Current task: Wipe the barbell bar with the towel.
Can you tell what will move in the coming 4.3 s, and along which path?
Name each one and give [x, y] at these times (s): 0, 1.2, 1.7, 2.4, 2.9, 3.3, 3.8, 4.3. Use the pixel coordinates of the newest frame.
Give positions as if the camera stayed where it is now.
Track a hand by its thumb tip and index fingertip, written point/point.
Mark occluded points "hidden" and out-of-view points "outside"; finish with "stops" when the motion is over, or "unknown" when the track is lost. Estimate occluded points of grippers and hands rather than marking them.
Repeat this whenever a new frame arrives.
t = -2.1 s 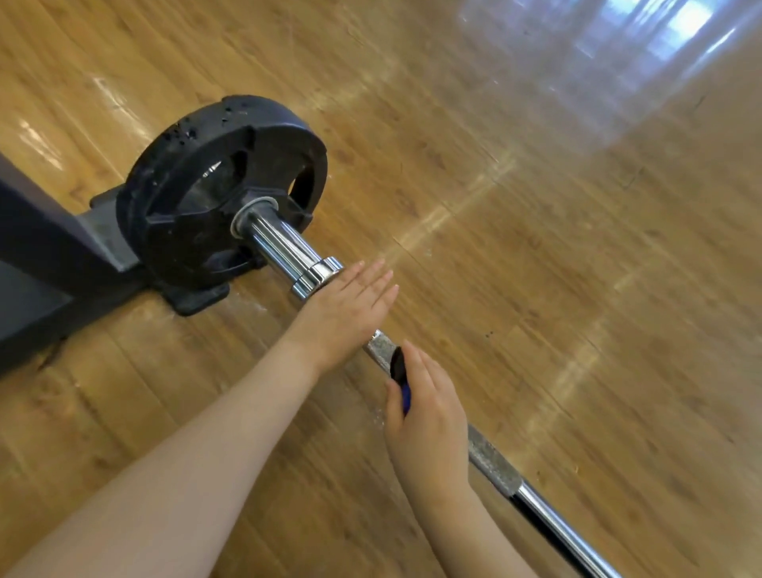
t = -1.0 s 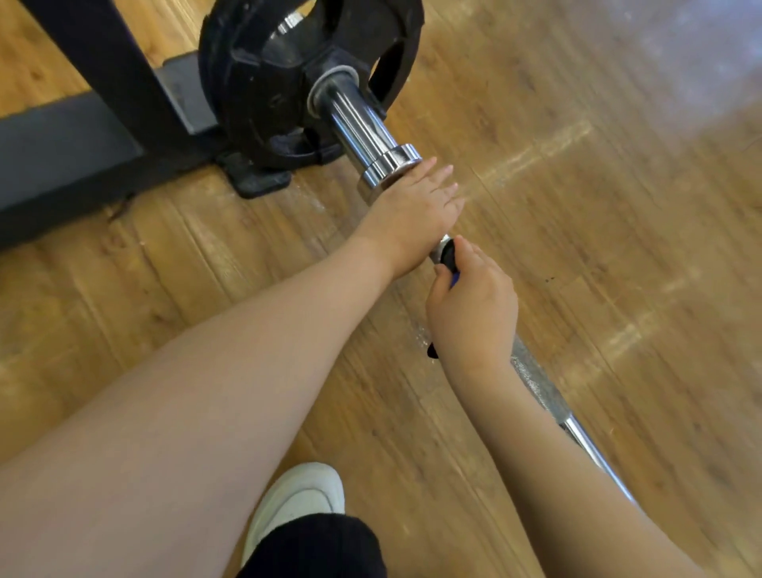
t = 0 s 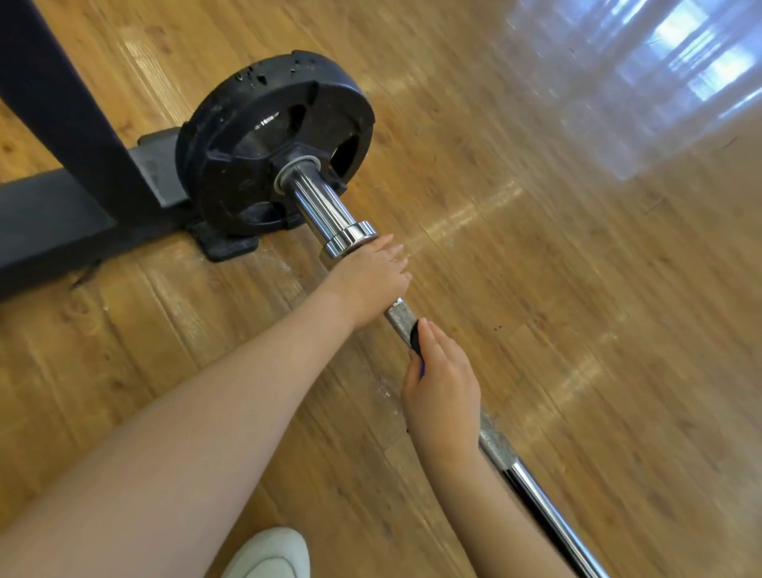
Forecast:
black and blue towel: [419, 353] [429, 360] [445, 385] [434, 366] [435, 375] [413, 343] [391, 316] [418, 350]
left hand: [391, 278]/[414, 260] [381, 286]/[397, 279] [385, 276]/[413, 254] [380, 278]/[394, 260] [376, 280]/[401, 274] [373, 274]/[407, 254] [387, 278]/[422, 249] [399, 282]/[425, 263]
right hand: [413, 366]/[419, 331] [432, 354]/[425, 359] [438, 385]/[445, 358] [427, 366]/[430, 338] [428, 375]/[438, 347] [416, 358]/[419, 326] [392, 329]/[397, 301] [416, 364]/[419, 333]

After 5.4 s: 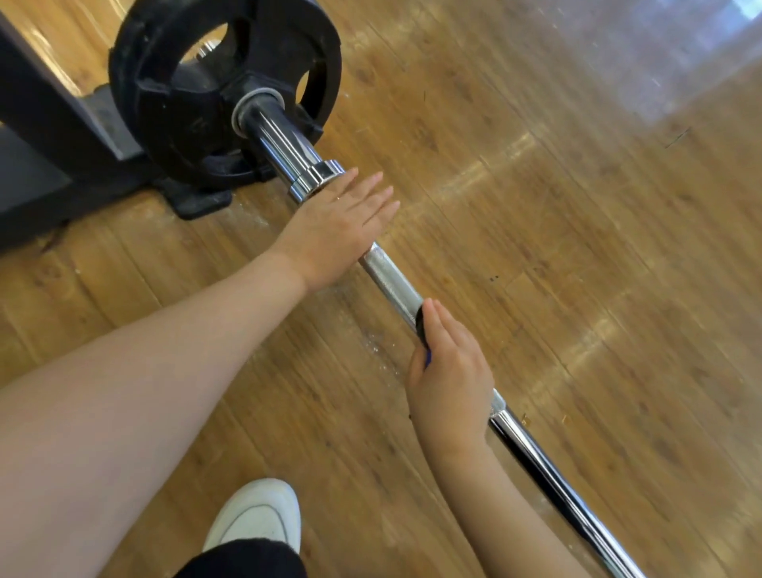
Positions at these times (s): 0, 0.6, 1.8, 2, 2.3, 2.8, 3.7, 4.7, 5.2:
black and blue towel: [424, 336] [433, 336] hidden hidden [450, 357] [424, 339] [459, 384] [370, 269] [465, 389]
left hand: [359, 234]/[379, 215] [366, 237]/[415, 223] [346, 226]/[364, 202] [355, 224]/[390, 183] [356, 229]/[386, 213] [361, 226]/[399, 199] [359, 231]/[386, 184] [364, 242]/[375, 236] [359, 236]/[383, 223]
right hand: [426, 350]/[428, 311] [423, 362]/[434, 316] [373, 280]/[377, 249] [420, 331]/[417, 295] [442, 330]/[448, 298] [419, 351]/[431, 306] [447, 382]/[461, 342] [375, 266]/[395, 234] [462, 372]/[469, 329]

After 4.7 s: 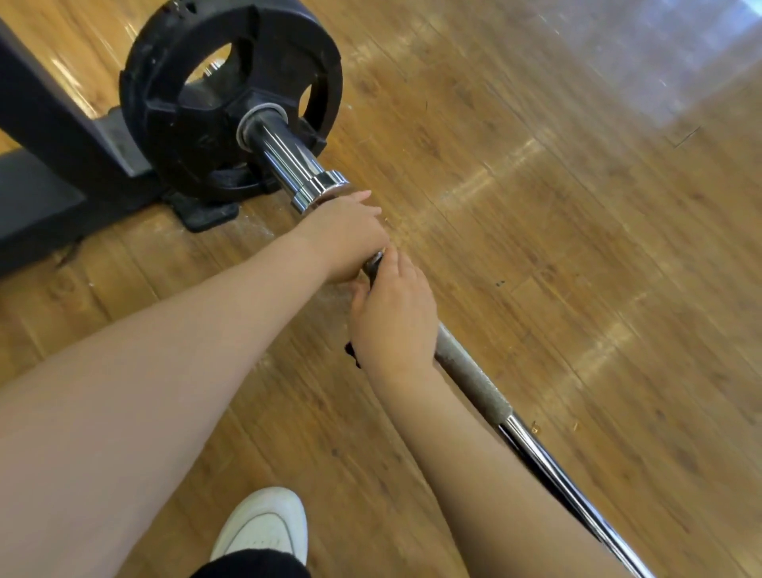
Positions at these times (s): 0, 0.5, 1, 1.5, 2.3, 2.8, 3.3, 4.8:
black and blue towel: [371, 277] [469, 396] [427, 338] [449, 364] [492, 429] outside hidden hidden
left hand: [366, 249]/[378, 243] [361, 243]/[385, 230] [365, 241]/[391, 222] [361, 252]/[389, 200] [399, 300]/[426, 232] [738, 405]/outside unknown
right hand: [376, 273]/[397, 241] [466, 378]/[472, 334] [435, 373]/[445, 323] [449, 355]/[459, 320] [483, 452]/[499, 379] outside unknown

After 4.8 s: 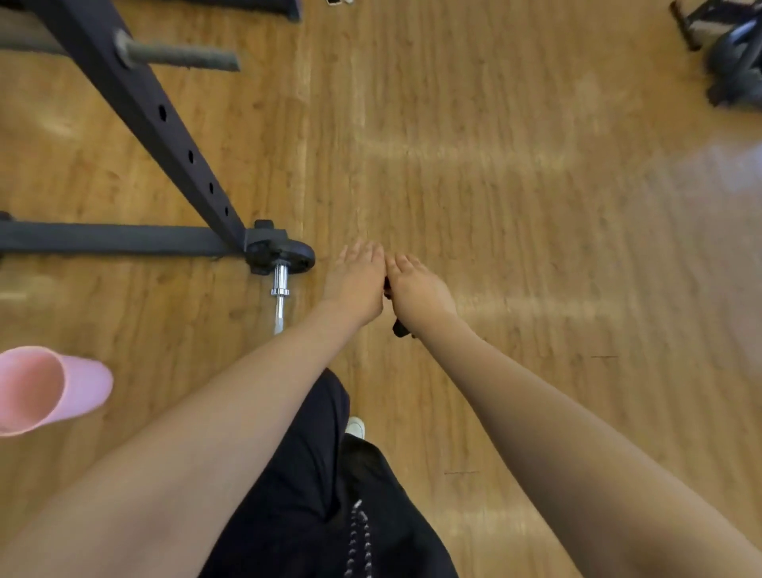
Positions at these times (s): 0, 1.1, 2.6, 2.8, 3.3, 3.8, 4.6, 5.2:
black and blue towel: [395, 312] [377, 161] outside outside outside outside outside outside
left hand: [372, 282]/[376, 232] [355, 163]/[333, 123] outside outside outside outside outside outside
right hand: [395, 322]/[388, 246] [375, 154]/[346, 124] outside outside outside outside outside outside

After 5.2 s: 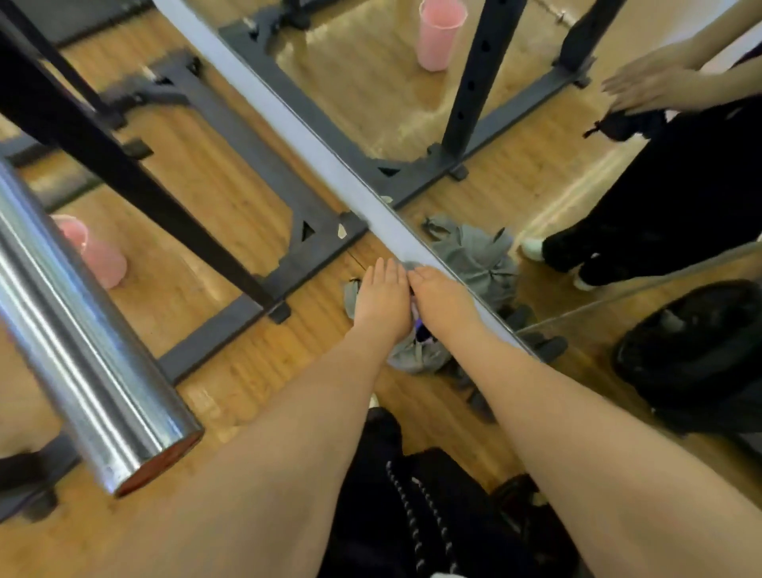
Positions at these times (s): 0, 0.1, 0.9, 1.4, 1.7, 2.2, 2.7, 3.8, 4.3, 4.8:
black and blue towel: [418, 322] [425, 298] [361, 142] [237, 23] outside outside outside outside outside outside
left hand: [405, 294]/[399, 254] [409, 269]/[398, 232] [341, 130]/[316, 106] [206, 16]/outside outside outside outside outside outside outside
right hand: [411, 287]/[406, 267] [415, 262]/[405, 235] [353, 125]/[331, 98] [228, 1]/outside outside outside outside outside outside outside

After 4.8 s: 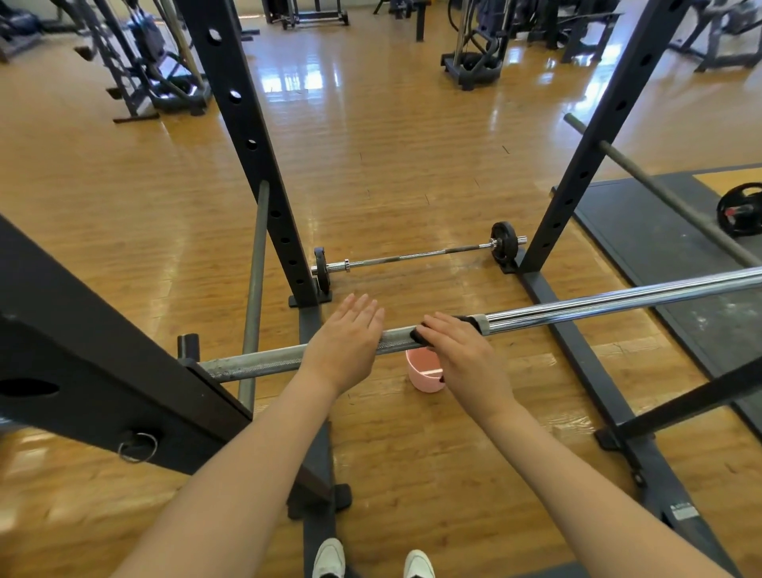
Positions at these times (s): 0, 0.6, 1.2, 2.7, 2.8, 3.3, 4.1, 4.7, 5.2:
black and blue towel: [445, 331] [447, 330] [486, 327] [445, 326] [460, 324] [481, 323] [475, 324] [485, 323] [463, 325]
right hand: [435, 343]/[423, 327] [432, 335]/[422, 324] [480, 335]/[471, 317] [425, 343]/[415, 325] [449, 337]/[437, 320] [468, 330]/[461, 314] [463, 334]/[455, 317] [470, 328]/[460, 315] [442, 332]/[436, 319]

